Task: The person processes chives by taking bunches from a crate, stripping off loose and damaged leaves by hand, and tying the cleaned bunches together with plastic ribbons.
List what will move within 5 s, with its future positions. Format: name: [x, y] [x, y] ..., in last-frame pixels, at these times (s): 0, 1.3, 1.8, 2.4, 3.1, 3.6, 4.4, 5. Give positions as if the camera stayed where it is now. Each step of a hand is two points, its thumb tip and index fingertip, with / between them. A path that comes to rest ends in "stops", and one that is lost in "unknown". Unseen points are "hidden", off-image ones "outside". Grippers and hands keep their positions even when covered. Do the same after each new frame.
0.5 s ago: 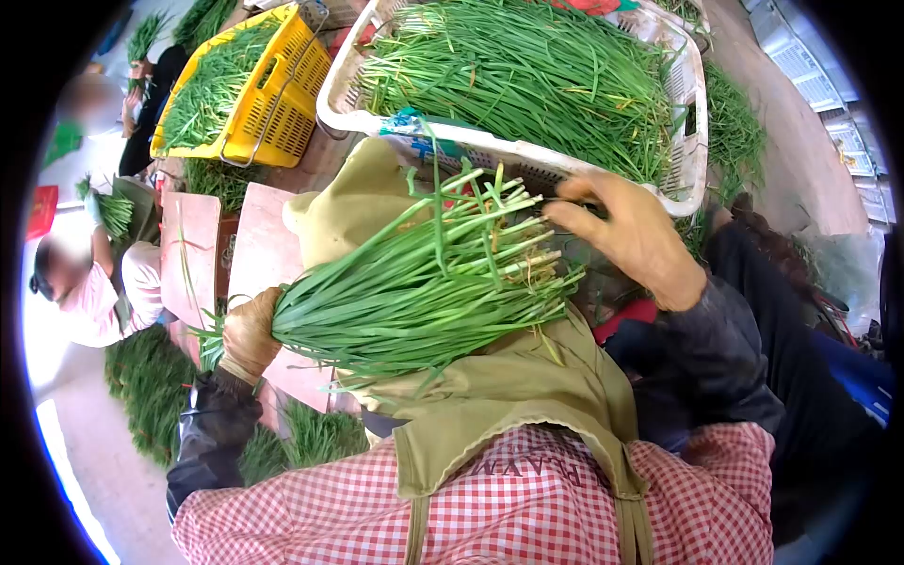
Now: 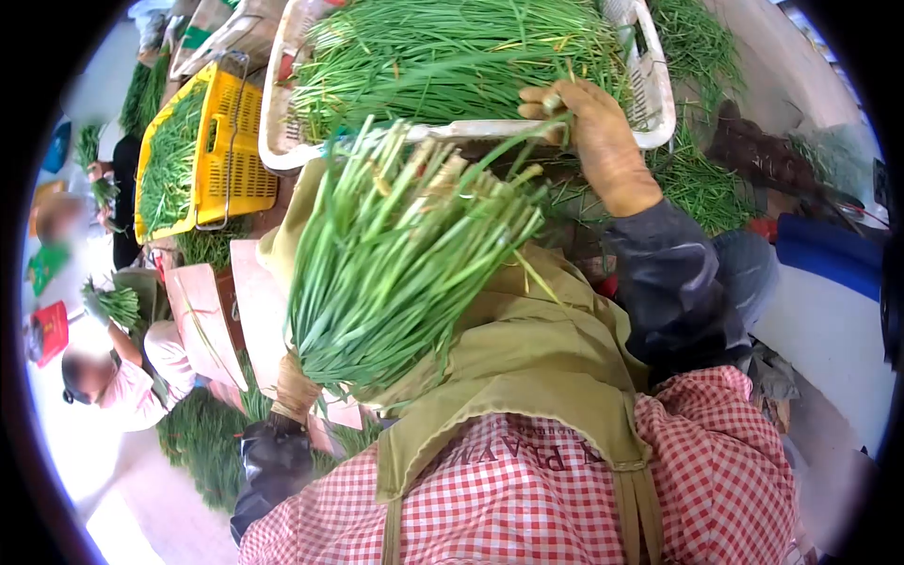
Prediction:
bunch of green chives: [403, 257] [396, 251] [379, 254] [374, 266] [384, 286] [390, 281] [366, 324] [371, 312]
left hand: [328, 360]/[324, 337] [316, 379]/[334, 379] [318, 386]/[331, 388] [326, 389]/[332, 388] [318, 375]/[315, 359] [303, 373]/[299, 356] [215, 344]/[205, 287] [248, 376]/[247, 337]
right hand: [565, 81]/[540, 94] [526, 272]/[496, 261] [673, 216]/[673, 211] [546, 266]/[537, 286] [468, 271]/[488, 224] [594, 211]/[596, 174] [491, 311]/[514, 275] [569, 272]/[556, 187]

